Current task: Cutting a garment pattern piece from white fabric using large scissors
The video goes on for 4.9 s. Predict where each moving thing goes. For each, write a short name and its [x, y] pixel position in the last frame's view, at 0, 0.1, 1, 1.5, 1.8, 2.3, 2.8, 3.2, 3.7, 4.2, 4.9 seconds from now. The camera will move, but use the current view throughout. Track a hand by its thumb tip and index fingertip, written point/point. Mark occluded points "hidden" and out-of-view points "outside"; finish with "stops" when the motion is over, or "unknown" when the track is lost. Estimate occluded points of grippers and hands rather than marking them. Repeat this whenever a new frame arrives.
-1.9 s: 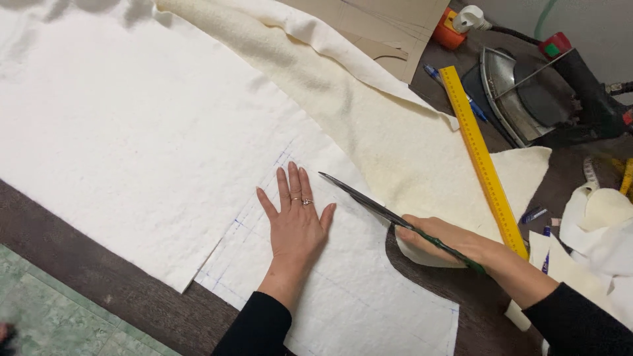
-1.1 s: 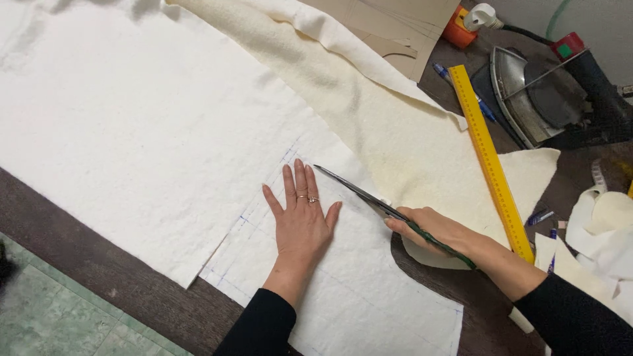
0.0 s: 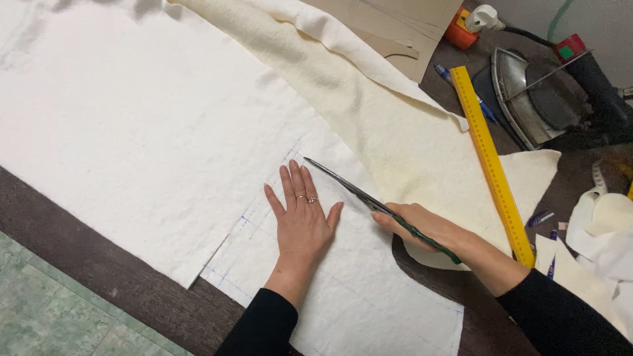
large scissors with green handles: [376, 205] [377, 204] [381, 207] [369, 200] [368, 199] [370, 199] [367, 197] [367, 195] [384, 210] [449, 276] [438, 276]
left hand: [343, 203]/[304, 169] [344, 203]/[304, 169] [345, 203]/[304, 168] [345, 203]/[303, 169] [344, 204]/[303, 169] [345, 203]/[304, 168] [345, 203]/[304, 168] [345, 202]/[304, 167] [347, 204]/[305, 170] [342, 207]/[308, 171] [384, 250]/[372, 207]
right hand: [374, 211]/[391, 231] [374, 210]/[392, 231] [381, 211]/[399, 232] [363, 208]/[382, 225] [361, 206]/[383, 222] [363, 205]/[384, 224] [361, 204]/[383, 222] [360, 200]/[381, 220] [382, 219]/[400, 235] [441, 292]/[452, 305] [424, 289]/[434, 297]

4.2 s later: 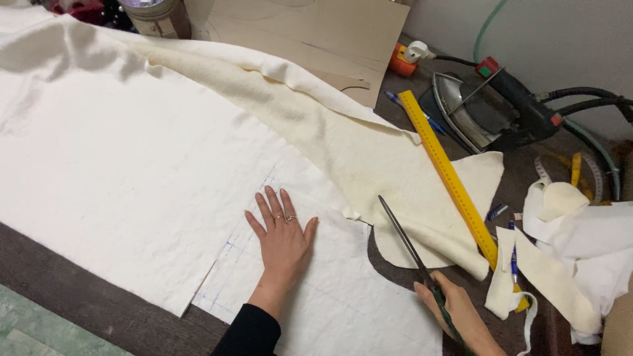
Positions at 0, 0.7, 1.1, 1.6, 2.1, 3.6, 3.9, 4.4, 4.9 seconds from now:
large scissors with green handles: [421, 270] [412, 272] [403, 262] [414, 251] [417, 184] [400, 222] stops
left hand: [316, 219]/[281, 189] [358, 253]/[341, 214] [359, 258]/[351, 219] [358, 259]/[350, 220] [359, 259]/[359, 224] [381, 288]/[377, 247] [354, 242]/[363, 220] [355, 244]/[359, 234] [360, 251]/[367, 232]
right hand: [416, 286]/[428, 297] [400, 286]/[410, 292] [388, 270]/[395, 281] [399, 261]/[396, 250] [406, 197]/[408, 192] [388, 235]/[399, 240] stops

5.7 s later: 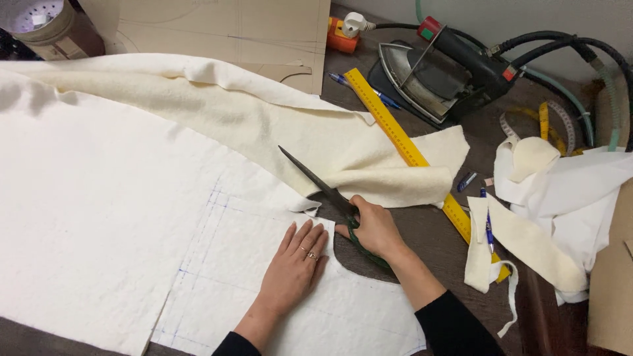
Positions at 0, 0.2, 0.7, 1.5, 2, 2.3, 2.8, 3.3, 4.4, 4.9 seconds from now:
large scissors with green handles: [339, 204] [339, 203] [341, 203] [341, 203] [339, 206] [341, 205] [346, 207] [384, 236] [410, 228] [413, 227]
left hand: [328, 256]/[327, 232] [328, 256]/[328, 231] [328, 256]/[331, 231] [299, 246]/[283, 214] [267, 233]/[237, 204] [277, 237]/[250, 205] [288, 243]/[271, 213] [275, 272]/[255, 238] [285, 271]/[262, 237] [304, 253]/[282, 219]
right hand: [336, 229]/[352, 211] [338, 229]/[351, 212] [337, 227]/[350, 210] [335, 225]/[354, 213] [331, 228]/[348, 213] [333, 228]/[349, 214] [339, 226]/[352, 223] [378, 253]/[392, 251] [399, 242]/[414, 250] [401, 243]/[416, 251]

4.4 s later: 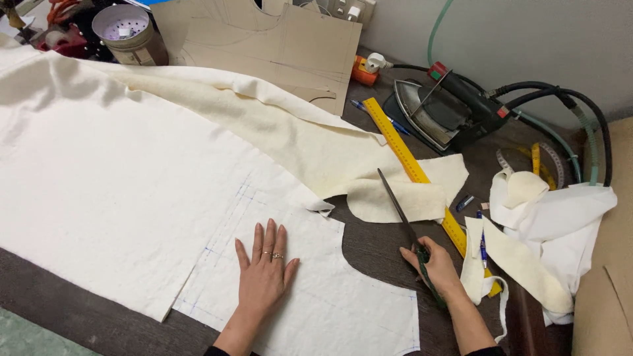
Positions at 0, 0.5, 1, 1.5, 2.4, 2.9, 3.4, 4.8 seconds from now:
left hand: [298, 260]/[282, 226] [315, 247]/[301, 213] [339, 260]/[319, 222] [364, 271]/[348, 229] [358, 272]/[341, 231] [361, 310]/[357, 265] [388, 332]/[391, 287] [362, 284]/[348, 242]

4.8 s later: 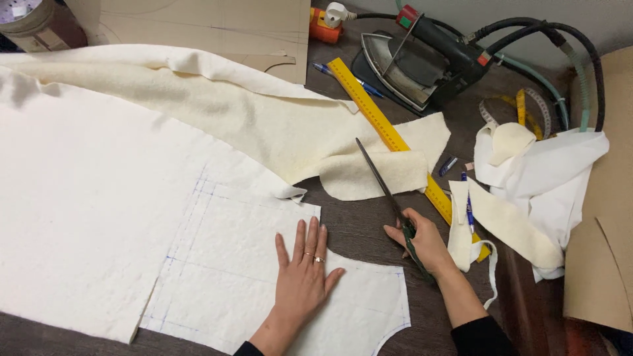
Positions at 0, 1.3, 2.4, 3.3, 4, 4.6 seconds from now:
large scissors with green handles: [397, 210] [398, 208] [398, 216] [253, 302] [186, 341] outside
left hand: [345, 269]/[324, 227] [112, 326]/[85, 299] [109, 334]/[87, 295] [120, 346]/[146, 291] [113, 315]/[140, 287] [95, 318]/[131, 298]
right hand: [385, 227]/[401, 231] [386, 228]/[402, 229] [374, 229]/[394, 234] [227, 312]/[234, 318] [151, 344]/[198, 346] outside

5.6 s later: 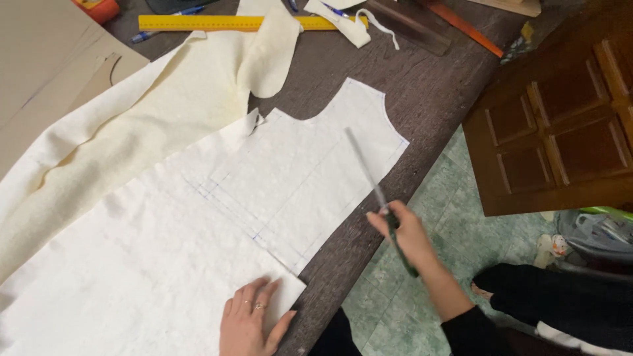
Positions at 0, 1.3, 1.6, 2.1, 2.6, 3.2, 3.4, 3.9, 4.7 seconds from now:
large scissors with green handles: [383, 202] [419, 91] stops
left hand: [294, 314]/[277, 281] [398, 153]/[394, 150] [399, 155]/[394, 151] [400, 150]/[396, 139] [398, 149]/[397, 137] [397, 156]/[398, 145] [397, 139]/[396, 129] [403, 132]/[393, 103] [380, 120]/[369, 93]
right hand: [368, 218]/[377, 222] [423, 116]/[425, 114] [404, 149]/[411, 144] [407, 144]/[413, 142] [407, 147]/[412, 143] [406, 147]/[413, 143] [406, 147]/[412, 143] [406, 147]/[412, 142] [411, 124]/[418, 129]

